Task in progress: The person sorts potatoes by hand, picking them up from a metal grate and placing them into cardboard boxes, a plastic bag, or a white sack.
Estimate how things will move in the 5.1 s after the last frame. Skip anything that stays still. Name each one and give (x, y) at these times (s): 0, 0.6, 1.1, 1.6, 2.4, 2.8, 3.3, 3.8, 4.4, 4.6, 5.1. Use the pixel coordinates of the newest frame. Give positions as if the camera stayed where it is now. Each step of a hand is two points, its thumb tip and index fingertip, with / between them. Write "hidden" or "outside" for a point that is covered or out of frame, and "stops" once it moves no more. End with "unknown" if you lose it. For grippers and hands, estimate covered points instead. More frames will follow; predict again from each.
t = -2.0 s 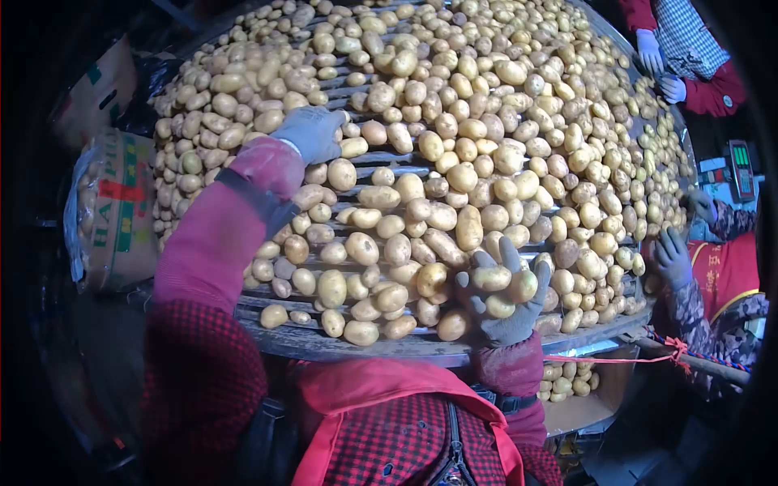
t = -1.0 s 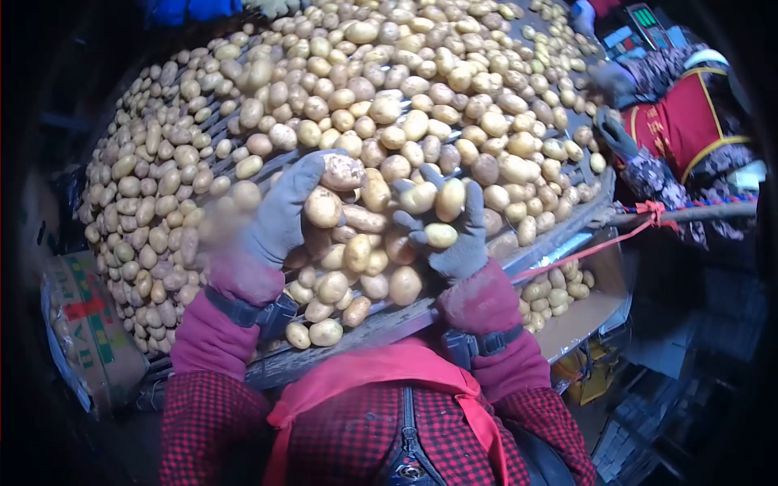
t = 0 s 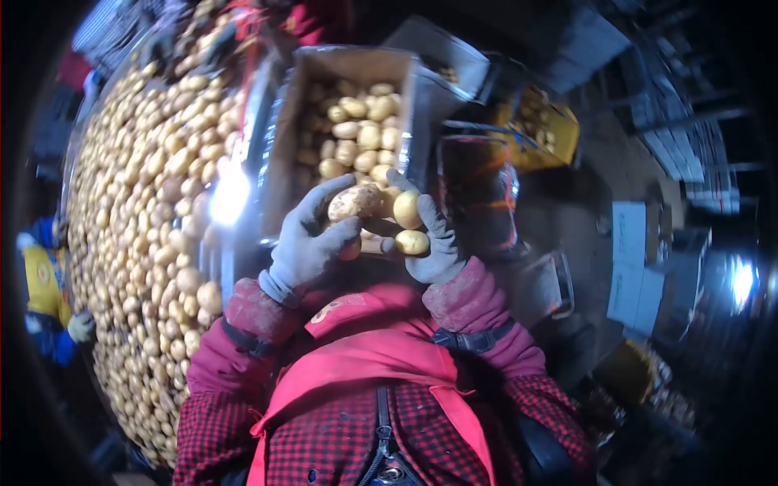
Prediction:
bunch of three yellow potatoes: (405, 216) (556, 293) (572, 336) (549, 292) hidden hidden hidden hidden hidden hidden hidden
pair of blemished brownish potatoes: (353, 216) (521, 276) hidden hidden hidden hidden hidden hidden hidden hidden hidden
smooth oval potato: hidden hidden hidden hidden hidden hidden (197, 294) (176, 279) (230, 282) (232, 286) (259, 270)
round pale potato: hidden hidden hidden hidden hidden (200, 284) (200, 284) (200, 284) (189, 275) (185, 272) (246, 245)
left hand: (353, 223)/(349, 183) (522, 276)/(535, 262) (537, 305)/(552, 299) (554, 296)/(572, 282) (443, 285)/(470, 257) (325, 280)/(317, 238) (212, 318)/(201, 290) (184, 291)/(171, 260) (195, 271)/(186, 255) (185, 275)/(172, 252) (180, 258)/(158, 230)
right hand: (429, 197)/(388, 177) (579, 296)/(569, 274) (582, 339)/(579, 329) (558, 293)/(553, 278) (589, 155)/(571, 145) (425, 207)/(403, 203) (240, 235)/(238, 234) (196, 277)/(192, 260) (215, 247)/(212, 265) (207, 254)/(208, 258) (237, 228)/(229, 233)

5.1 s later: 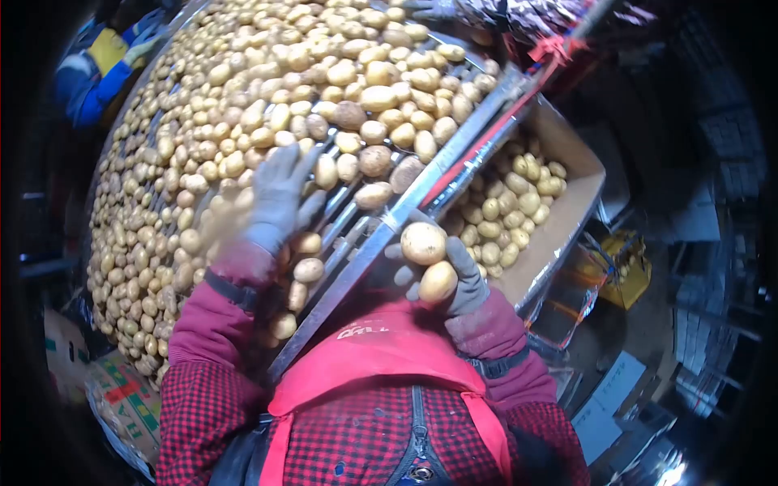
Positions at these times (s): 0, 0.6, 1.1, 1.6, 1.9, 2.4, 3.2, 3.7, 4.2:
smooth oval potato: (438, 282) (578, 315) hidden hidden hidden hidden hidden hidden hidden
round pale potato: (423, 243) (589, 293) hidden hidden hidden hidden hidden hidden hidden
long pinkish potato: (265, 216) (265, 216) (265, 216) (265, 216) (269, 214) (276, 210) (282, 197) (504, 233) (558, 295)
left hand: (319, 193)/(315, 148) (305, 183)/(317, 150) (218, 250)/(190, 219) (274, 297)/(231, 266) (265, 200)/(241, 164) (264, 228)/(258, 205) (269, 197)/(278, 175) (428, 231)/(433, 192) (394, 232)/(409, 195)
right hand: (453, 236)/(411, 219) (603, 301)/(594, 283) (526, 221)/(524, 187) (372, 222)/(356, 210) (372, 213)/(355, 207) (375, 196)/(359, 198) (375, 200)/(361, 194) (530, 260)/(525, 233) (567, 293)/(566, 295)

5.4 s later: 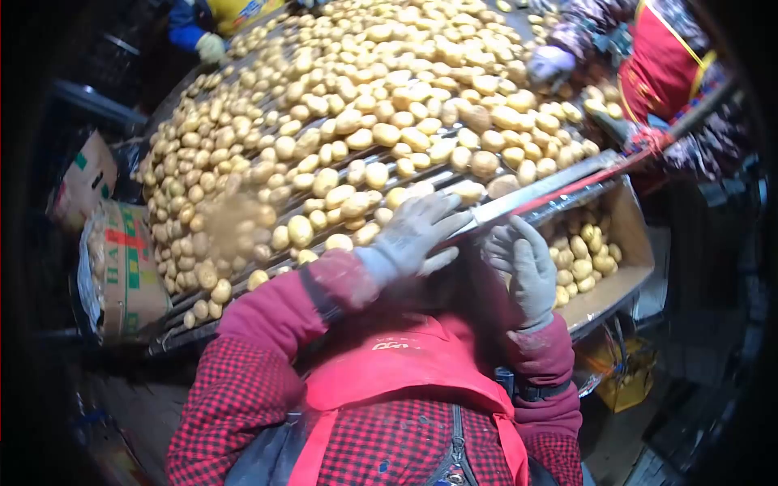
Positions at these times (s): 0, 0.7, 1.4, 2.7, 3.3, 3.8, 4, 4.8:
large blemished oblong potato: hidden hidden hidden (423, 151) (423, 149) (418, 144) (417, 138) (432, 137)
greenish yellow potato: hidden hidden hidden hidden hidden (344, 63) (341, 68) (359, 86)
left hand: (449, 250)/(464, 211) (295, 156)/(295, 130) (314, 151)/(306, 133) (432, 92)/(439, 56) (365, 48)/(356, 42) (348, 71)/(348, 51) (343, 79)/(341, 48) (358, 97)/(363, 74)
right hand: (520, 242)/(517, 219) (413, 192)/(413, 174) (411, 184)/(413, 167) (414, 155)/(415, 131) (437, 135)/(418, 131) (421, 150)/(414, 121) (418, 139)/(414, 121) (451, 124)/(415, 125)

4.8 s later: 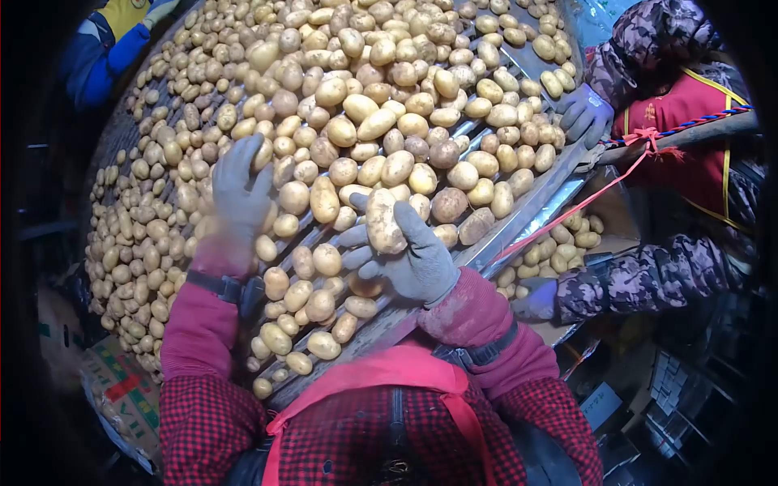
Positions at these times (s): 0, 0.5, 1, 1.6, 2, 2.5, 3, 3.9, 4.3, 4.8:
large blemished oblong potato: (384, 221) (437, 287) (578, 369) hidden hidden hidden hidden hidden hidden hidden
greenish yellow potato: (261, 153) (259, 150) (261, 153) (304, 214) (345, 264) (339, 247) (344, 250) (378, 314) (412, 341) (447, 367)
left hand: (266, 167)/(259, 136) (264, 162)/(254, 134) (266, 161)/(257, 132) (312, 239)/(292, 188) (219, 194)/(192, 163) (210, 97)/(195, 94) (205, 108)/(196, 95) (251, 167)/(228, 147) (240, 175)/(214, 157) (251, 226)/(252, 213)
right hand: (406, 200)/(354, 201) (462, 293)/(407, 261) (569, 368)/(582, 355) (457, 307)/(427, 255) (355, 234)/(324, 226) (357, 223)/(323, 223) (341, 271)/(319, 226) (386, 280)/(355, 286) (400, 352)/(396, 315) (467, 349)/(438, 341)

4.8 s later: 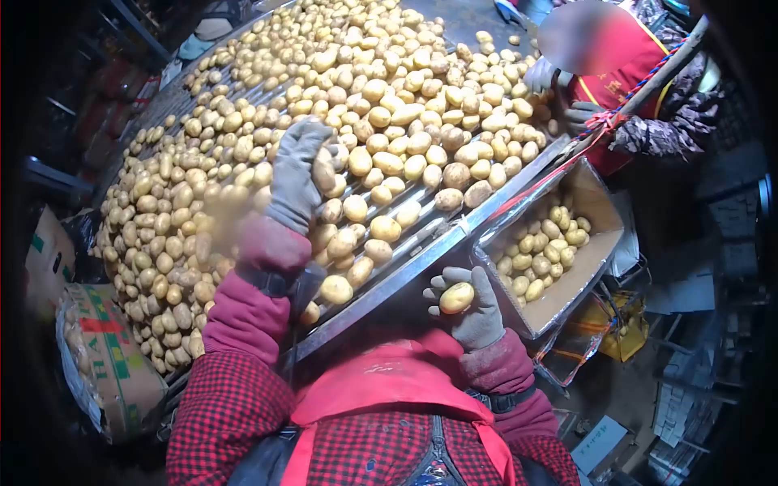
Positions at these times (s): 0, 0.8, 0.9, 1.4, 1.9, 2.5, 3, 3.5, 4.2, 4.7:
greenish yellow potato: (457, 298) (369, 421) (356, 418) (292, 354) (462, 353) (561, 386) (604, 373) hidden hidden hidden
elongated tan potato: (323, 169) (337, 463) (336, 464) (301, 448) (352, 402) (437, 399) (457, 386) (492, 360) (481, 402) (475, 428)
small scarred potato: hidden hidden hidden hidden (355, 369) (457, 368) (474, 354) (501, 326) (475, 389) hidden
left hand: (322, 128)/(322, 125) (317, 448)/(313, 432) (318, 449)/(315, 434) (275, 430)/(281, 415) (344, 371)/(361, 353) (458, 368)/(463, 356) (474, 354)/(477, 344) (498, 325)/(507, 317) (480, 396)/(487, 367) (485, 417)/(506, 400)
right hand: (475, 274)/(448, 271) (352, 403)/(347, 410) (339, 400)/(335, 405) (296, 362)/(266, 329) (486, 359)/(475, 320) (576, 386)/(572, 374) (608, 374)/(618, 366) (569, 360)/(558, 339) (472, 409)/(485, 390) (489, 424)/(486, 407)

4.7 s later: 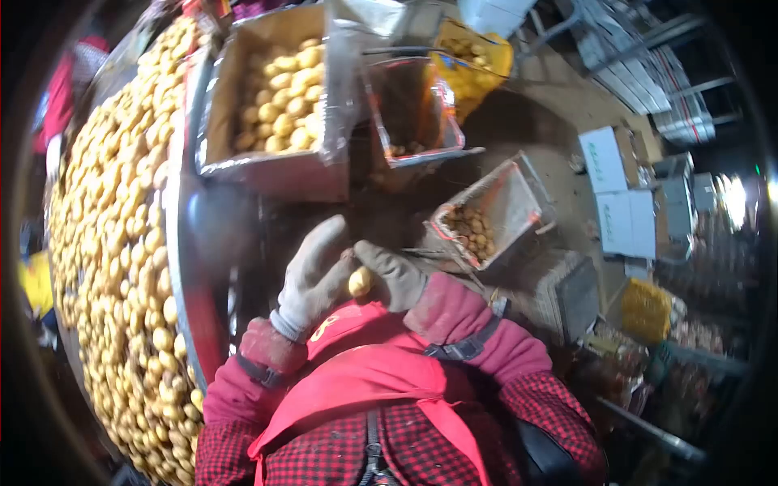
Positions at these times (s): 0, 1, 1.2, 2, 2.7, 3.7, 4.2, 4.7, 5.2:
brownish oval potato: hidden hidden hidden hidden (119, 200) (119, 207) (106, 249) (109, 242) (117, 255)
small greenish potato: hidden hidden hidden hidden hidden hidden hidden (83, 273) (107, 237)
left hand: (344, 263)/(338, 226) (163, 346)/(145, 331) (115, 307)/(102, 293) (103, 241)/(94, 233) (103, 217)/(100, 212) (97, 220)/(98, 218) (94, 318)/(88, 316) (85, 280)/(80, 273) (94, 344)/(85, 347)
right hand: (361, 263)/(350, 252) (233, 170)/(229, 154) (149, 160)/(146, 156) (119, 172)/(121, 183) (113, 204)/(112, 201) (106, 198)/(109, 205) (94, 243)/(99, 256) (97, 222)/(100, 249) (102, 217)/(103, 250)

